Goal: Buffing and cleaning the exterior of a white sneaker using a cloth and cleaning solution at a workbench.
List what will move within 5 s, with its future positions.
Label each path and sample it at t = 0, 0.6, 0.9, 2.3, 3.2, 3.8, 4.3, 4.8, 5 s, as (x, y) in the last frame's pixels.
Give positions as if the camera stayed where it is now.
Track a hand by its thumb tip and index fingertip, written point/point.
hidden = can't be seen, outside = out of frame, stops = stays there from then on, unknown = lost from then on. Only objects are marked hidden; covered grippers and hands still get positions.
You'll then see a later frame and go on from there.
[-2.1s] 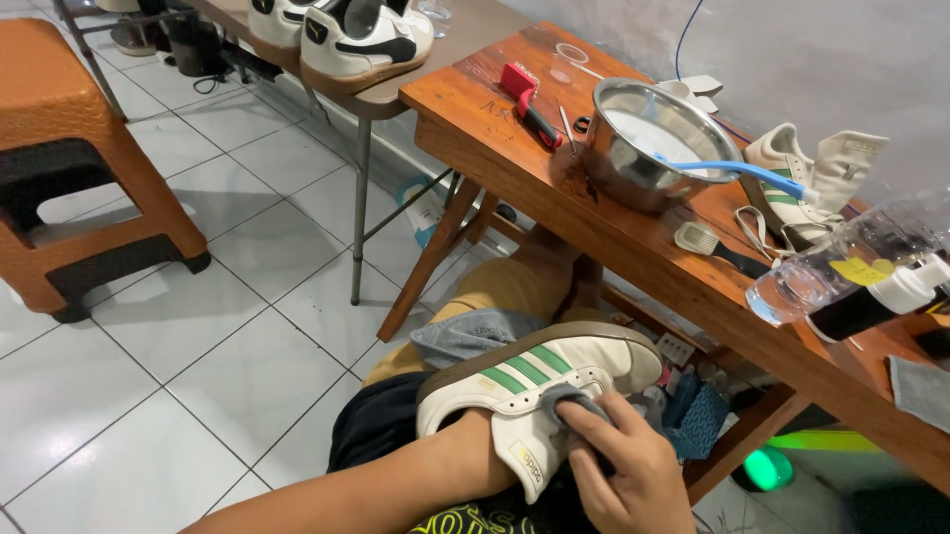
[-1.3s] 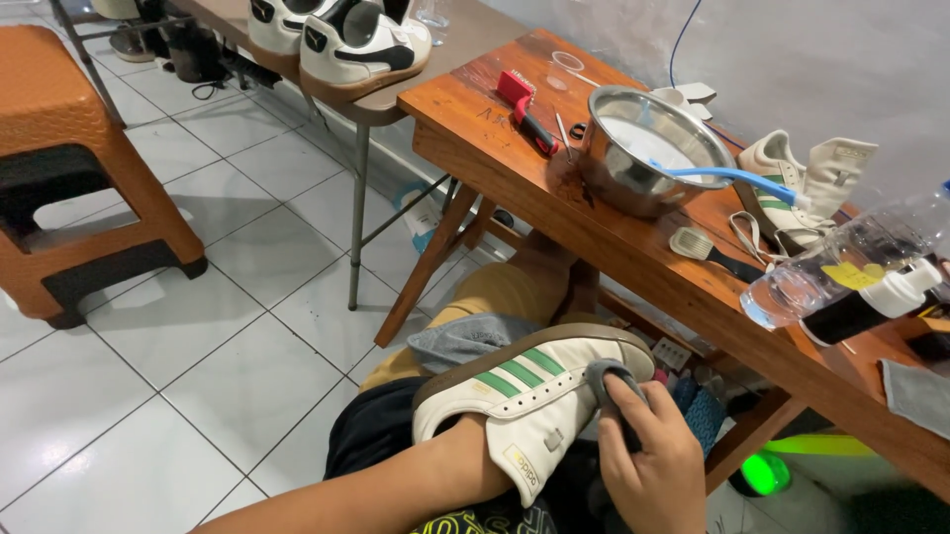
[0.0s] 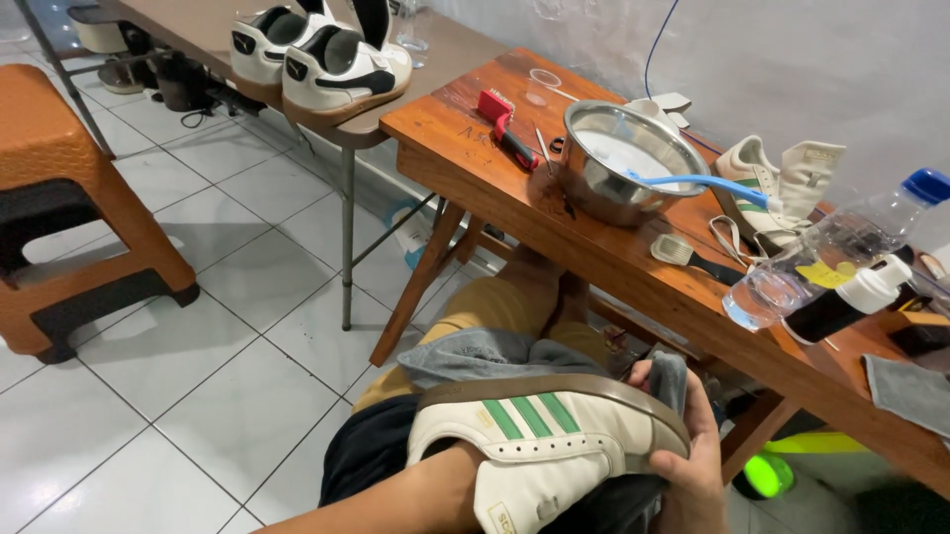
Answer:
white sneaker with green stripes: (543, 442) (540, 410) (524, 391) (496, 397) (500, 399) stops
dark gray buffing cloth: (663, 408) (686, 414) (669, 421) (586, 443) (566, 437) (567, 440) (571, 445) (564, 437) (562, 443)
right hand: (657, 442)/(655, 366) (641, 419)/(695, 381) (640, 434)/(684, 379) (577, 440)/(572, 435) (562, 440)/(553, 434) (561, 445)/(555, 435) (572, 450)/(562, 447) (559, 441)/(551, 433) (557, 446)/(550, 443)

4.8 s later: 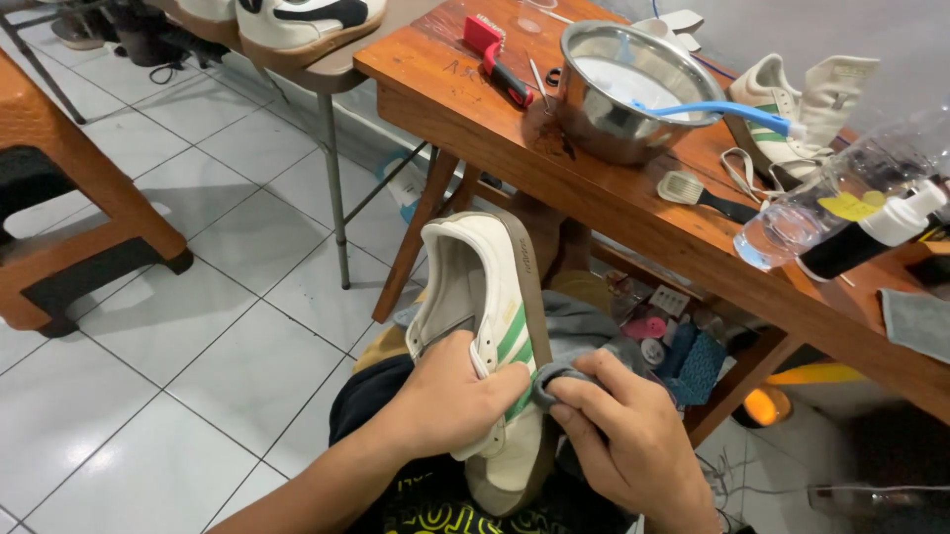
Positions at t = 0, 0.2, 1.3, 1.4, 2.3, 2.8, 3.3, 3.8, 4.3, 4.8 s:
white sneaker with green stripes: (493, 356) (497, 358) (498, 350) (508, 340) outside outside outside outside outside outside
dark gray buffing cloth: (561, 398) (559, 404) (559, 422) (582, 408) outside outside outside outside outside outside
left hand: (518, 373)/(468, 378) (519, 378)/(478, 386) (529, 357)/(488, 371) (550, 345)/(512, 363) outside outside outside outside outside outside
right hand: (556, 402)/(548, 394) (554, 408)/(546, 404) (556, 431)/(546, 422) (579, 422)/(575, 403) outside outside outside outside outside outside

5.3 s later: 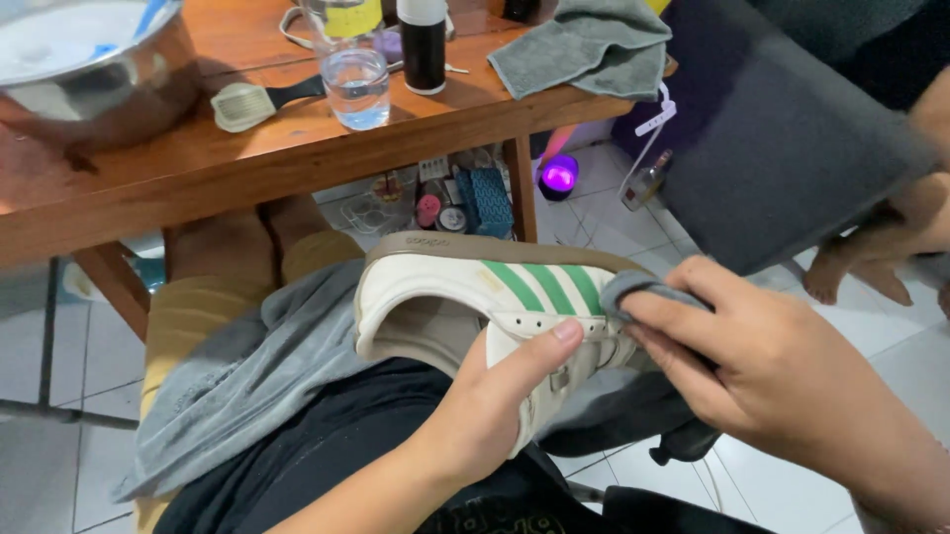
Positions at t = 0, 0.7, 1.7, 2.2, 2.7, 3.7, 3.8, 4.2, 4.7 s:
white sneaker with green stripes: (512, 311) (448, 362) (461, 361) (470, 348) (454, 339) (452, 337) (449, 335) (455, 348) (448, 346)
dark gray buffing cloth: (653, 363) (570, 358) (544, 382) (533, 401) (529, 391) (530, 397) (538, 392) (541, 381) (546, 381)
left hand: (575, 321)/(614, 287) (488, 382)/(522, 350) (409, 366)/(481, 310) (404, 366)/(486, 315) (380, 345)/(467, 301) (392, 354)/(466, 298) (413, 380)/(466, 308) (484, 461)/(505, 372) (479, 458)/(504, 370)
right hand: (647, 343)/(627, 307) (580, 388)/(555, 360) (547, 404)/(528, 348) (542, 421)/(515, 385) (542, 401)/(518, 355) (543, 404)/(511, 371) (549, 397)/(523, 363) (549, 390)/(522, 348) (564, 383)/(534, 342)

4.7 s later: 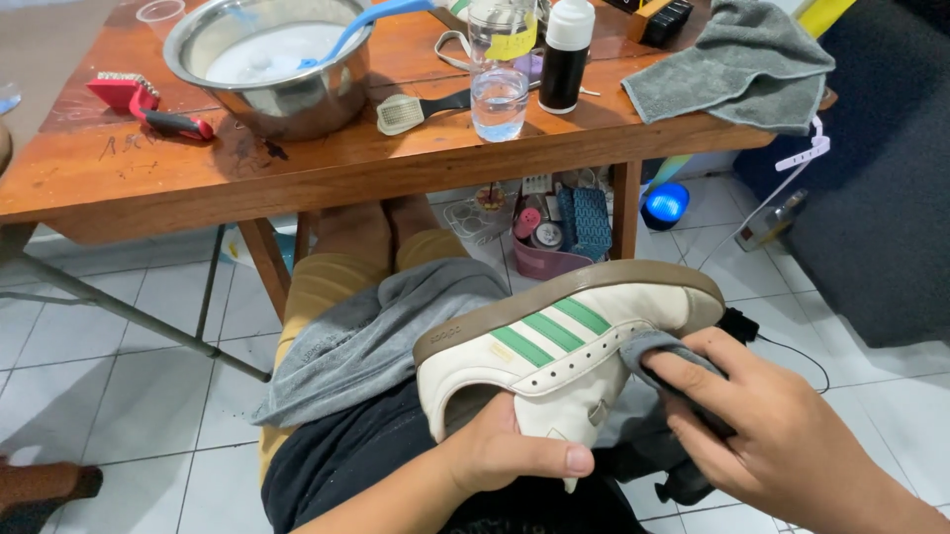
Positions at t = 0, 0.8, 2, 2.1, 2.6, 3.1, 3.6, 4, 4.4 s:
dark gray buffing cloth: (653, 400) (652, 399) (640, 402) (644, 393) (637, 398) (633, 393) (633, 393) (633, 397) (626, 408)
left hand: (586, 456)/(615, 379) (558, 360)/(588, 331) (560, 359)/(585, 322) (562, 360)/(588, 324) (555, 354)/(576, 315) (561, 357)/(581, 320) (563, 357)/(591, 333) (592, 398)/(605, 353) (605, 425)/(618, 371)
right hand: (672, 407)/(646, 359) (663, 400)/(650, 356) (661, 414)/(640, 368) (655, 411)/(637, 359) (659, 409)/(637, 363) (648, 405)/(628, 361) (647, 405)/(627, 362) (645, 413)/(621, 367) (638, 425)/(603, 392)

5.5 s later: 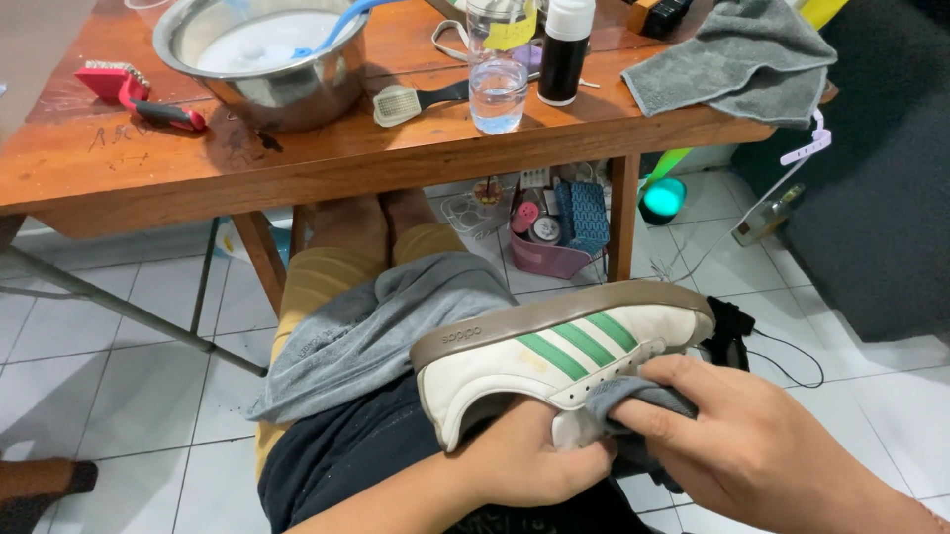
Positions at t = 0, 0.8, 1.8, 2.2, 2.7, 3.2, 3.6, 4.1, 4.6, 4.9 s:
white sneaker with green stripes: (558, 359) (472, 334) (300, 325) (311, 340) (318, 333) (302, 358) (308, 366) (310, 369) (317, 361) (314, 359)
dark gray buffing cloth: (631, 412) (626, 384) (444, 328) (446, 344) (445, 342) (439, 365) (425, 370) (425, 370) (424, 367) (410, 362)
left hand: (614, 436)/(636, 359) (416, 345)/(487, 295) (213, 343)/(278, 313) (334, 453)/(325, 318) (353, 367)/(343, 315) (322, 370)/(310, 326) (325, 346)/(330, 326) (321, 341)/(334, 322) (329, 340)/(341, 319) (332, 339)/(345, 321)
right hand: (649, 421)/(613, 402) (650, 367)/(620, 339) (427, 274)/(431, 220) (420, 281)/(429, 220) (423, 286)/(427, 231) (447, 283)/(416, 283) (393, 336)/(391, 324) (387, 315)/(386, 324) (380, 314)/(381, 318) (366, 338)/(369, 326)

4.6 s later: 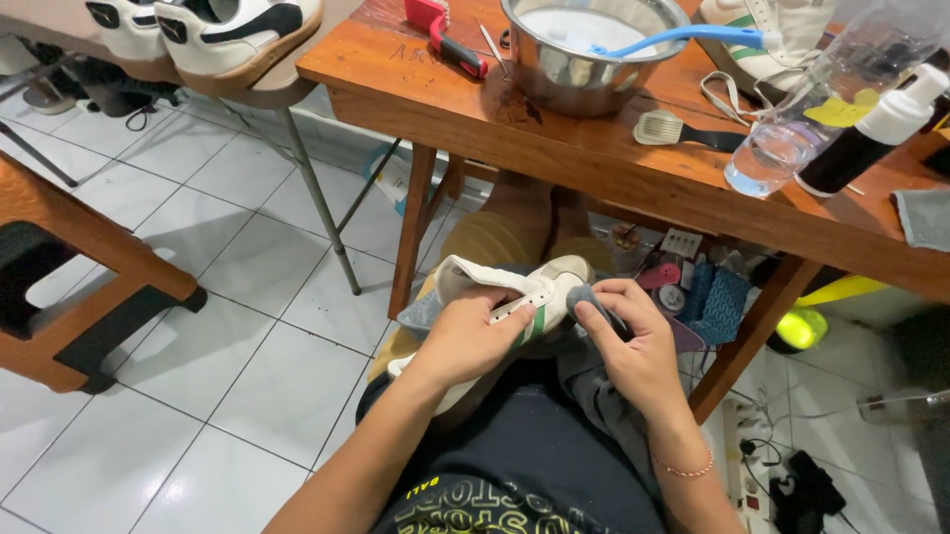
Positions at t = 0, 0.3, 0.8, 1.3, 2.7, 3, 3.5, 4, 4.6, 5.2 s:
white sneaker with green stripes: (500, 316) (500, 314) (503, 312) (508, 311) (751, 303) (842, 327) (803, 328) (798, 331) (841, 333) (833, 337)
dark gray buffing cloth: (597, 371) (588, 360) (589, 368) (597, 366) (789, 404) (866, 435) (835, 420) (833, 423) (872, 431) (864, 440)
left hand: (529, 305)/(529, 292) (532, 306)/(532, 294) (531, 303)/(534, 292) (530, 304)/(535, 295) (810, 339)/(774, 326) (906, 373)/(835, 371) (865, 366)/(823, 359) (858, 368)/(825, 349) (899, 380)/(870, 363) (885, 385)/(850, 379)
right hand: (581, 306)/(575, 309) (559, 320)/(564, 311) (562, 325)/(562, 316) (574, 316)/(578, 303) outside outside outside outside outside outside

